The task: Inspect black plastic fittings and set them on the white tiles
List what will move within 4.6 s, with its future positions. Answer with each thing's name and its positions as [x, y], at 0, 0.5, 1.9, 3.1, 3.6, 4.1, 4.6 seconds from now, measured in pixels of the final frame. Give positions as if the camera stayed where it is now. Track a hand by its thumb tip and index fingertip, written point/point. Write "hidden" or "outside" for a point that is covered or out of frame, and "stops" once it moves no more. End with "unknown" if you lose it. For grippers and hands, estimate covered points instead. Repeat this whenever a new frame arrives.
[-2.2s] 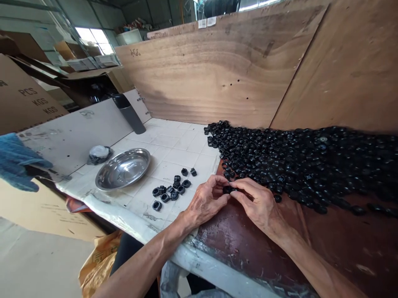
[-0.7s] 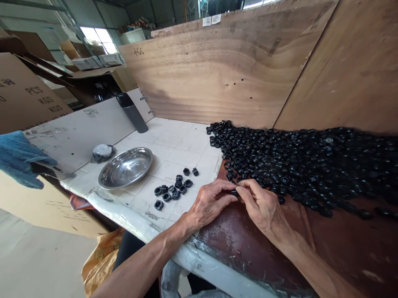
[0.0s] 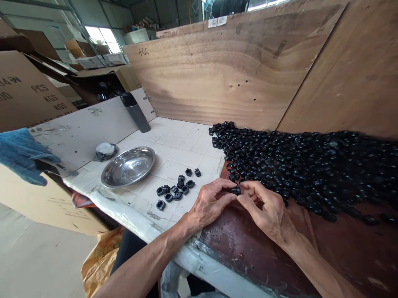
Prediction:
black plastic fitting: [236, 190] [236, 190] hidden [180, 175] stops
black plastic fitting: hidden hidden hidden [231, 191] [238, 188] stops
left hand: [236, 196]/[238, 188] [236, 196]/[238, 187] [197, 191]/[201, 190] [234, 193]/[233, 186] [242, 194]/[239, 184] stops
right hand: [241, 196]/[246, 206] [241, 195]/[243, 199] [239, 201]/[243, 206] [248, 197]/[246, 194] [245, 192]/[240, 187] [245, 192]/[242, 188] [245, 190]/[243, 183]

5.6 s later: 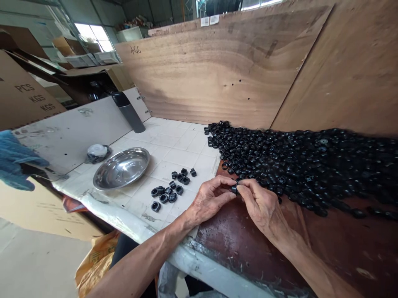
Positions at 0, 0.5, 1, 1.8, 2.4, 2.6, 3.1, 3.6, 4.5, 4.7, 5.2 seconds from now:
right hand: [240, 186]/[239, 192] [242, 187]/[239, 185] [238, 191]/[235, 185] [238, 187]/[238, 194] [239, 189]/[236, 190] [238, 189]/[236, 191] [240, 190]/[235, 187] [238, 190]/[236, 192] [239, 190]/[240, 193] [240, 190]/[239, 188] [238, 187]/[237, 192]

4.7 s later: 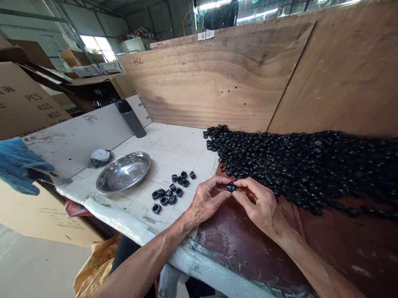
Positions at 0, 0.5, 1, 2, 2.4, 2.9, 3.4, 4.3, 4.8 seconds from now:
black plastic fitting: [231, 188] [231, 191] [234, 187] [200, 189] [186, 189] stops
black plastic fitting: hidden hidden hidden hidden hidden [232, 186] [226, 191] [231, 191] [234, 185]
left hand: [232, 193]/[232, 184] [234, 195]/[233, 185] [234, 194]/[233, 186] [213, 170]/[218, 161] [236, 163]/[234, 160] [228, 186]/[230, 181] [228, 196]/[225, 187] [229, 194]/[233, 195] [238, 193]/[233, 182]
right hand: [237, 190]/[236, 189] [235, 188]/[235, 193] [235, 188]/[234, 191] [230, 203]/[220, 187] [240, 194]/[235, 186] [256, 191]/[247, 188] [241, 234]/[239, 228] [236, 190]/[237, 190] [239, 186]/[239, 179]

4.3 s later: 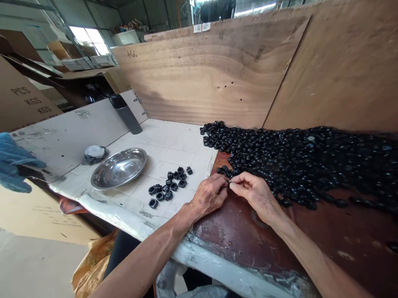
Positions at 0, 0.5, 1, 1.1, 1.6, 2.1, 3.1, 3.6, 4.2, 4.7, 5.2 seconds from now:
black plastic fitting: [227, 185] [230, 179] [230, 179] [230, 181] [232, 181] [229, 179] [185, 175] [189, 179] stops
left hand: [225, 188]/[229, 189] [233, 186]/[228, 176] [233, 186]/[229, 177] [234, 188]/[231, 179] [234, 189]/[231, 179] [232, 184]/[229, 176] [188, 179]/[190, 174] [223, 183]/[225, 182] [229, 182]/[225, 176] [231, 182]/[230, 175] [232, 183]/[230, 176]
right hand: [231, 184]/[233, 184] [234, 179]/[235, 173] [234, 180]/[235, 181] [235, 179]/[238, 188] [238, 179]/[237, 190] [234, 182]/[243, 195] [244, 186]/[246, 188] [238, 188]/[235, 185] [233, 183]/[231, 174] [233, 183]/[232, 177] [233, 181]/[235, 172]

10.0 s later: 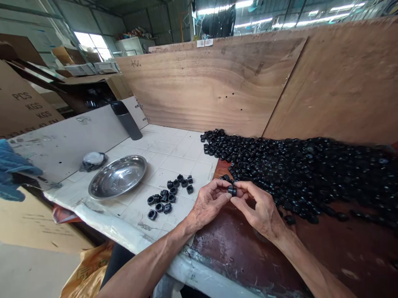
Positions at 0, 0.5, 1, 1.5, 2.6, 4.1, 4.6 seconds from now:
left hand: [234, 193]/[232, 187] [234, 193]/[230, 187] [234, 194]/[231, 188] [233, 194]/[230, 187] [192, 205]/[198, 203] unknown
right hand: [235, 196]/[236, 195] [235, 195]/[235, 196] [237, 193]/[235, 193] [236, 194]/[236, 195] [232, 201]/[231, 202] unknown

